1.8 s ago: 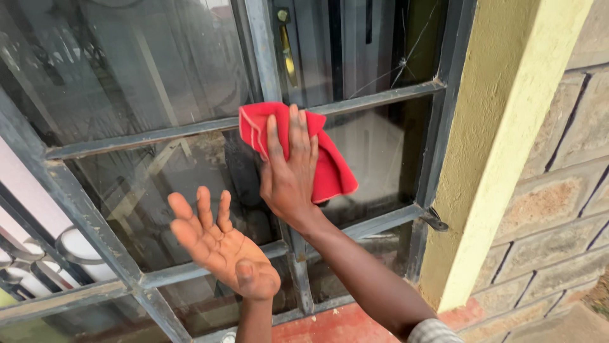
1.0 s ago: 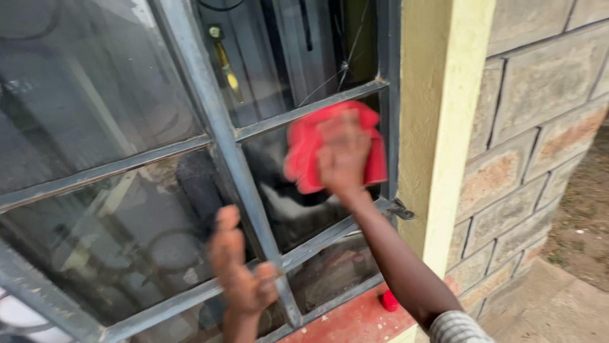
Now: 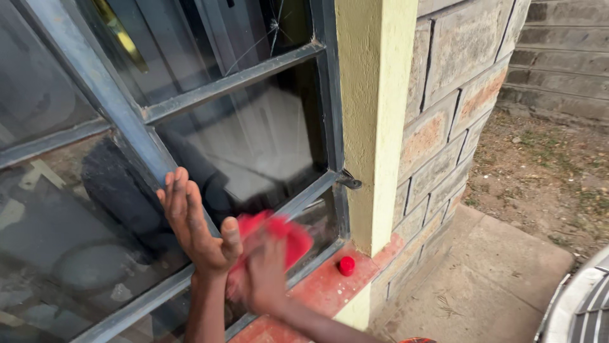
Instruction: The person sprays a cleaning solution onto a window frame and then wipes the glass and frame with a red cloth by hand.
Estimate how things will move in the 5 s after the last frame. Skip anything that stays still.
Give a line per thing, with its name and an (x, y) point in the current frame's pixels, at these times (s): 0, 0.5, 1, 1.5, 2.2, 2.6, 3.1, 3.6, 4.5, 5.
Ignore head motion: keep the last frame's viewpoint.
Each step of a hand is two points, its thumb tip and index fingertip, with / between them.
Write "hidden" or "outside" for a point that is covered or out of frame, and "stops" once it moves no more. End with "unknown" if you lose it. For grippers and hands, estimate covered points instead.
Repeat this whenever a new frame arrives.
red cloth: (268, 244) (273, 231) (249, 252) (92, 288) (99, 254) (135, 246) (86, 209) (124, 258) outside outside
grey metal-framed window casement: (233, 84) (233, 84) (233, 84) (233, 84) (232, 83) (232, 82) (237, 82) (241, 78) (209, 113) (209, 149)
left hand: (229, 220)/(189, 183) (245, 244)/(213, 205) (229, 302)/(213, 284) (131, 311)/(95, 293) (138, 240)/(107, 221) (166, 253)/(162, 229) (137, 218)/(126, 192) (166, 261)/(163, 243) outside outside
right hand: (241, 271)/(254, 235) (265, 246)/(274, 217) (239, 273)/(246, 239) (141, 307)/(110, 299) (228, 238)/(221, 222) (230, 244)/(222, 229) (226, 237)/(223, 225) (234, 234)/(232, 219) (229, 240)/(229, 226) (228, 240)/(232, 226)

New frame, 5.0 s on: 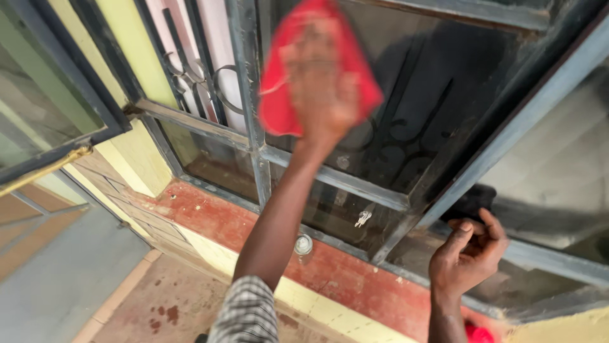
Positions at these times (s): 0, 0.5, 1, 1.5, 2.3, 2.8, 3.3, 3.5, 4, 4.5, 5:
red cloth: (314, 69) (295, 125) (324, 134) (381, 152) (431, 86) (417, 115) outside outside (241, 123) (240, 110) (258, 103)
grey metal-framed window casement: (566, 124) (579, 136) (562, 146) (591, 112) outside outside outside outside (522, 179) (485, 196) (487, 196)
left hand: (348, 72)/(324, 28) (335, 142)/(322, 110) (350, 174)/(366, 141) (407, 190)/(430, 147) (481, 135)/(492, 85) (465, 145)/(483, 102) (395, 2)/outside outside (261, 130)/(225, 97) (256, 99)/(224, 69) (275, 124)/(274, 111)
right hand: (468, 220)/(483, 213) (467, 226)/(485, 215) (473, 220)/(489, 216) (475, 215)/(494, 209) (476, 218)/(497, 212) (478, 226)/(498, 213) (482, 226)/(504, 215) (486, 225)/(508, 217) (476, 221)/(493, 219) (473, 233)/(491, 223) (472, 223)/(490, 215)

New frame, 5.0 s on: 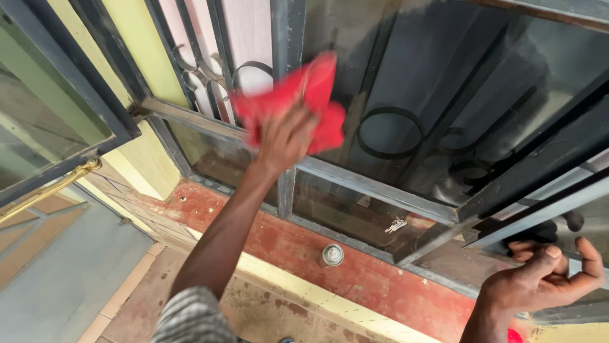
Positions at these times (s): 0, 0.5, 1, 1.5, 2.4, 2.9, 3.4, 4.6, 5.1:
red cloth: (293, 107) (421, 207) (368, 71) (518, 101) (572, 212) outside outside outside outside
grey metal-framed window casement: (566, 224) outside (608, 218) outside outside stops
left hand: (310, 130)/(313, 117) (429, 243)/(450, 223) (415, 98)/(412, 39) (546, 142)/(574, 81) (565, 255)/outside outside outside outside outside
right hand: (547, 254)/(568, 246) (553, 248)/(568, 244) (551, 252)/(568, 244) (545, 253)/(563, 242) outside outside outside outside unknown

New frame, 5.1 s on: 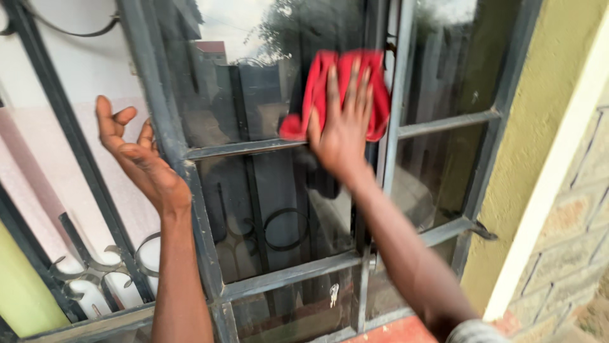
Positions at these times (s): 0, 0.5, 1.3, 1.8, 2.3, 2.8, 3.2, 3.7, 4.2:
red cloth: (341, 95) (215, 143) (339, 156) (424, 174) (465, 230) (557, 266) outside outside (555, 321)
grey metal-framed window casement: (447, 123) (447, 123) (447, 123) (447, 123) (447, 123) (576, 176) outside outside outside
left hand: (128, 154)/(109, 102) (106, 155)/(105, 101) (176, 177)/(175, 157) (378, 220)/(375, 210) (410, 232)/(400, 231) outside outside outside (563, 331)/(550, 311)
right hand: (312, 106)/(335, 66) (204, 173)/(196, 134) (327, 191)/(321, 159) (402, 202)/(417, 175) (460, 244)/(469, 229) (558, 284)/(537, 274) outside outside (552, 337)/(551, 326)

